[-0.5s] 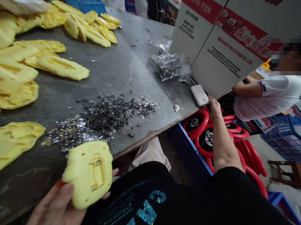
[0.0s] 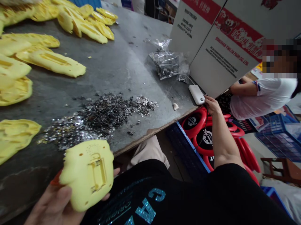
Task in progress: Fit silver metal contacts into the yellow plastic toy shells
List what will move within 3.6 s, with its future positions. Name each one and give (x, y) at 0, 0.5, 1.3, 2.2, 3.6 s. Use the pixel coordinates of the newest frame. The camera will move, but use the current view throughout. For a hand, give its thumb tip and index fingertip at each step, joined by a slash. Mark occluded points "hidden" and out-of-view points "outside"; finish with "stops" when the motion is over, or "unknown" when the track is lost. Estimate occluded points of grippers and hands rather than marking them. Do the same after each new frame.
yellow plastic toy shell: hidden (55, 191) (47, 193) (64, 189) (89, 192)
small silver metal contact: hidden hidden (119, 144) hidden (84, 182)
right hand: (203, 94)/(203, 94) (192, 92)/(194, 89) (119, 141)/(122, 142) (118, 142)/(127, 145) (83, 182)/(87, 182)

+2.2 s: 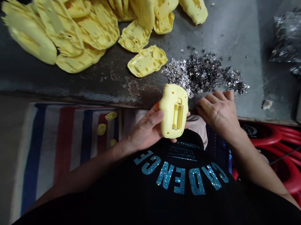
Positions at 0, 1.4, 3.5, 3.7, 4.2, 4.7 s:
yellow plastic toy shell: (174, 111) (183, 125) hidden hidden hidden hidden
yellow plastic toy shell: (147, 61) (147, 61) (145, 86) (154, 123) (158, 124) (173, 122)
left hand: (162, 109)/(179, 99) (173, 118)/(189, 104) (116, 135)/(120, 115) (150, 128)/(160, 111) (157, 111)/(172, 112) (172, 109)/(187, 113)
right hand: (198, 102)/(200, 109) (188, 116)/(188, 118) (142, 101)/(140, 93) (160, 157)/(155, 130) (224, 100)/(220, 97) (226, 101)/(224, 104)

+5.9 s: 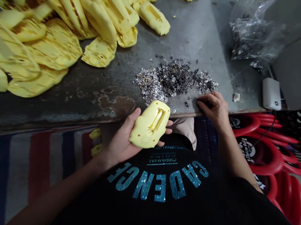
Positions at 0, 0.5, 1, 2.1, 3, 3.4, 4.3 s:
yellow plastic toy shell: (150, 124) (155, 132) (153, 150) (161, 149) (172, 155) (164, 145) (141, 119)
small silver metal contact: (198, 99) (180, 118) (165, 130) hidden hidden hidden hidden
left hand: (144, 105)/(166, 114) (144, 114)/(171, 117) (136, 135)/(174, 123) (153, 132)/(179, 128) (149, 164)/(168, 140) unknown
right hand: (198, 101)/(197, 100) (185, 117)/(181, 117) (172, 134)/(165, 137) (184, 136)/(174, 138) (177, 143)/(180, 131) (162, 146)/(160, 140) (178, 116)/(177, 116)

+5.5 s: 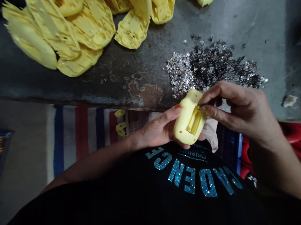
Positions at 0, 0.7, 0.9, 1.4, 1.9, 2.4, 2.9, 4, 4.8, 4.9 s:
yellow plastic toy shell: (190, 117) (180, 112) (180, 113) (183, 114) (184, 115) (184, 115) (191, 119) (191, 126) (191, 122) (192, 122)
small silver metal contact: hidden hidden hidden hidden (209, 110) (212, 114) (220, 113) (195, 114) hidden hidden
left hand: (181, 106)/(200, 107) (170, 105)/(190, 102) (172, 107)/(189, 102) (178, 111)/(191, 100) (176, 112)/(192, 102) (177, 111)/(192, 103) (181, 111)/(198, 106) (180, 120)/(198, 113) (183, 126)/(193, 105) (187, 129)/(193, 104)
right hand: (202, 109)/(204, 108) (217, 107)/(212, 109) (224, 107)/(219, 107) (214, 108)/(209, 107) (213, 110)/(212, 110) (215, 114)/(214, 115) (219, 115)/(223, 115) (197, 110)/(203, 106) (198, 118)/(199, 97) (197, 120)/(197, 93)

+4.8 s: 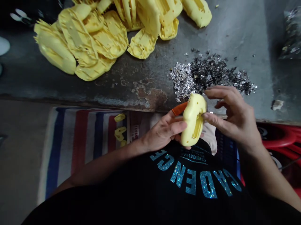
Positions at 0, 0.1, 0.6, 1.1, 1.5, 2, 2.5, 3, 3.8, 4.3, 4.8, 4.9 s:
yellow plastic toy shell: (193, 120) (194, 120) (197, 120) (200, 116) (200, 115) (188, 109) (185, 106) (185, 106) (187, 107) (192, 108) (193, 115) (192, 116)
small silver metal contact: hidden hidden hidden hidden hidden hidden hidden hidden hidden (229, 99) (201, 106) (199, 107)
left hand: (187, 122)/(194, 106) (190, 125)/(195, 105) (193, 125)/(199, 116) (194, 122)/(196, 107) (192, 121)/(193, 117) (181, 108)/(192, 99) (177, 104)/(190, 100) (177, 103)/(191, 100) (180, 105)/(191, 100) (187, 105)/(197, 101) (186, 106)/(201, 106) (185, 106)/(201, 104)
right hand: (199, 117)/(199, 99) (198, 118)/(198, 95) (201, 118)/(208, 95) (201, 116)/(208, 92) (202, 115)/(209, 92) (234, 108)/(235, 102) (216, 105)/(213, 105) (228, 103)/(225, 101) (226, 99)/(222, 99) (230, 102)/(229, 101) (205, 112)/(202, 112) (204, 112)/(201, 113)

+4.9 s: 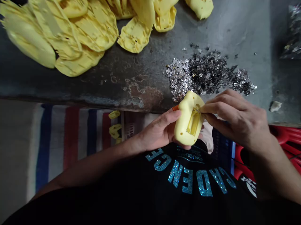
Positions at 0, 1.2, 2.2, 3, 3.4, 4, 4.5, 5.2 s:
yellow plastic toy shell: (190, 119) (182, 117) hidden hidden hidden hidden hidden hidden
yellow plastic toy shell: (135, 36) (135, 36) (130, 37) (192, 133) (172, 119) (183, 124) (185, 125) (186, 125)
small silver metal contact: hidden hidden hidden (219, 105) (212, 103) (203, 106) (202, 107) hidden
left hand: (181, 109)/(199, 105) (177, 130)/(184, 109) (82, 132)/(98, 125) (180, 136)/(187, 136) (175, 108)/(186, 108) (180, 106)/(198, 109) (180, 106)/(201, 111) (186, 106)/(204, 107)
right hand: (202, 115)/(198, 116) (186, 115)/(186, 91) (138, 49)/(137, 53) (161, 163)/(144, 162) (216, 105)/(215, 102) (205, 110)/(204, 109) (205, 112)/(200, 112) (206, 117)/(198, 113)

